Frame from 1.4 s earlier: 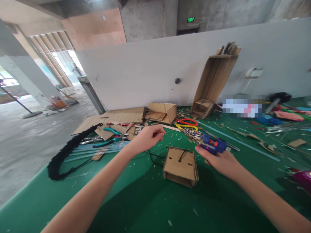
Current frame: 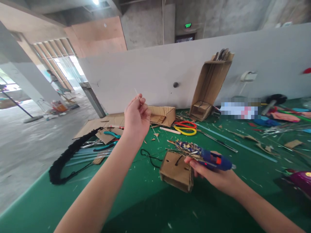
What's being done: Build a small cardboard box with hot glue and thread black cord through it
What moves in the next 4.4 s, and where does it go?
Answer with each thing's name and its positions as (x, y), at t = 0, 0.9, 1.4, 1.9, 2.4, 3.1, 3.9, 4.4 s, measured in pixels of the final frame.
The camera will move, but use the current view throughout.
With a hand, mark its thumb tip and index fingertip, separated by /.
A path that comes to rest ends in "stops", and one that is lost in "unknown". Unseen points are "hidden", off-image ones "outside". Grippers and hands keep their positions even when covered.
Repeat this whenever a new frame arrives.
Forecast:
blue hot glue gun: (207, 157) (200, 161) (199, 162) (199, 163) (199, 164) (198, 165) stops
left hand: (144, 98)/(141, 95) (141, 100)/(136, 97) stops
right hand: (189, 161)/(189, 166) (185, 164)/(194, 171) (184, 165)/(193, 171) (185, 167)/(192, 173) (185, 167)/(193, 172) (184, 166)/(194, 171) (185, 169)/(192, 171) (184, 169)/(188, 169)

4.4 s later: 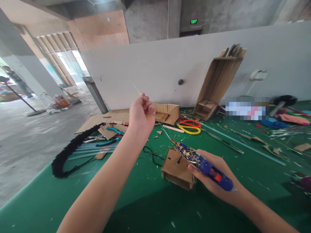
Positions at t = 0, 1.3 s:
blue hot glue gun: (205, 166) (212, 148)
thin wooden skewer: (153, 113) (177, 124)
left hand: (147, 97)/(142, 95) (167, 128)/(173, 132)
right hand: (191, 169)/(194, 169) (191, 125)/(186, 120)

